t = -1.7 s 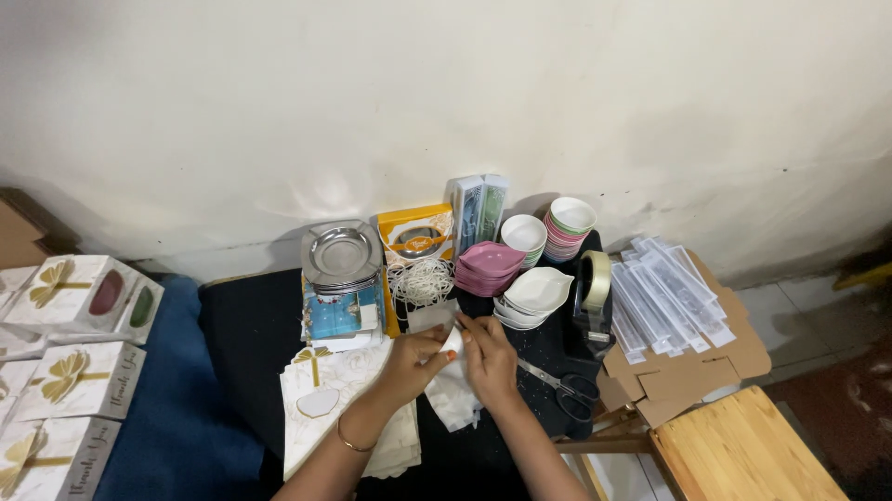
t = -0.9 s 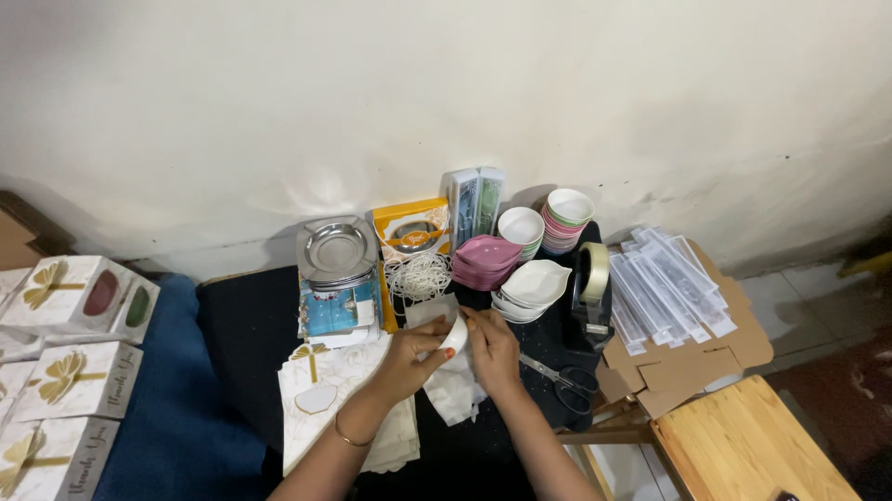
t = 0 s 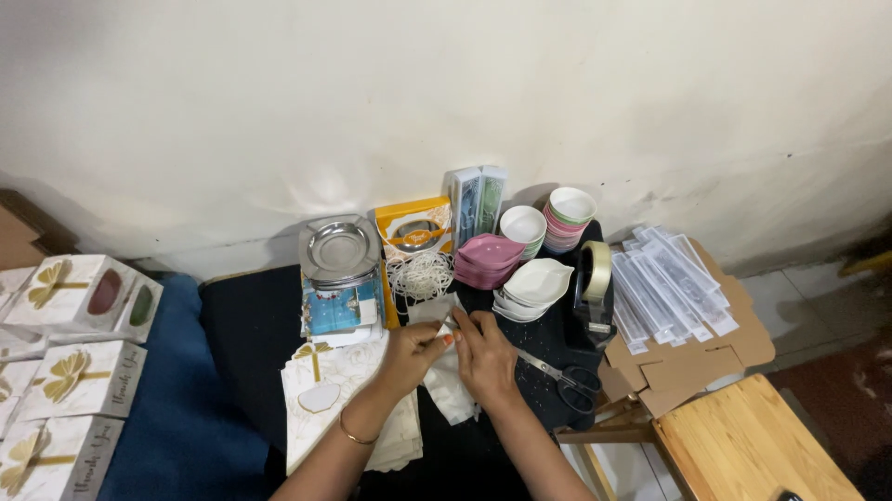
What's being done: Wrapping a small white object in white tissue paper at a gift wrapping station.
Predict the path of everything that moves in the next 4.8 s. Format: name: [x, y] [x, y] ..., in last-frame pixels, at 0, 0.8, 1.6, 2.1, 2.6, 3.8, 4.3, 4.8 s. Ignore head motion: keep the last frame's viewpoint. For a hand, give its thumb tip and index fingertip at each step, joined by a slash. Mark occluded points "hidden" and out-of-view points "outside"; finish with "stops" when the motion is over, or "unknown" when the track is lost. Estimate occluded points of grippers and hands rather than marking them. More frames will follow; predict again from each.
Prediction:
left hand: [449, 337]/[443, 354] [453, 341]/[437, 361] [453, 345]/[432, 363] [452, 342]/[430, 363] [452, 343]/[428, 362] [446, 342]/[456, 339] stops
right hand: [459, 332]/[453, 312] [463, 333]/[454, 313] [466, 329]/[459, 313] [463, 328]/[455, 311] [466, 328]/[456, 315] [464, 330]/[456, 311] [462, 329]/[456, 312] [474, 322]/[468, 307]

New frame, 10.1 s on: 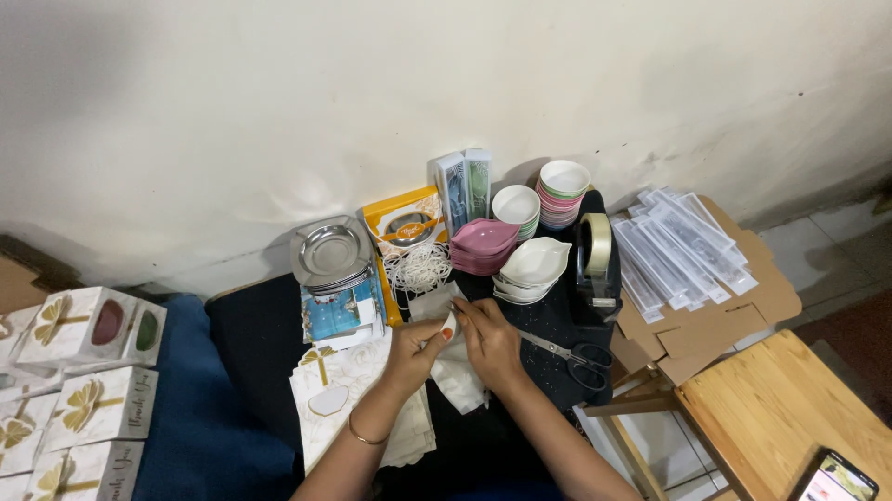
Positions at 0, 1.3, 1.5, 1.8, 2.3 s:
small white bowl: [445, 327] [447, 319] [437, 310] [436, 310] [446, 313]
small thin metal blade: [453, 308] [483, 300] [482, 303] [475, 328] hidden
left hand: [449, 329]/[460, 323] [454, 338]/[464, 332] [446, 322]/[447, 324] [411, 306]/[420, 311] [409, 305]/[423, 296]
right hand: [465, 315]/[453, 300] [476, 307]/[473, 304] [479, 309]/[479, 294] [464, 320]/[468, 290] [439, 333]/[452, 298]

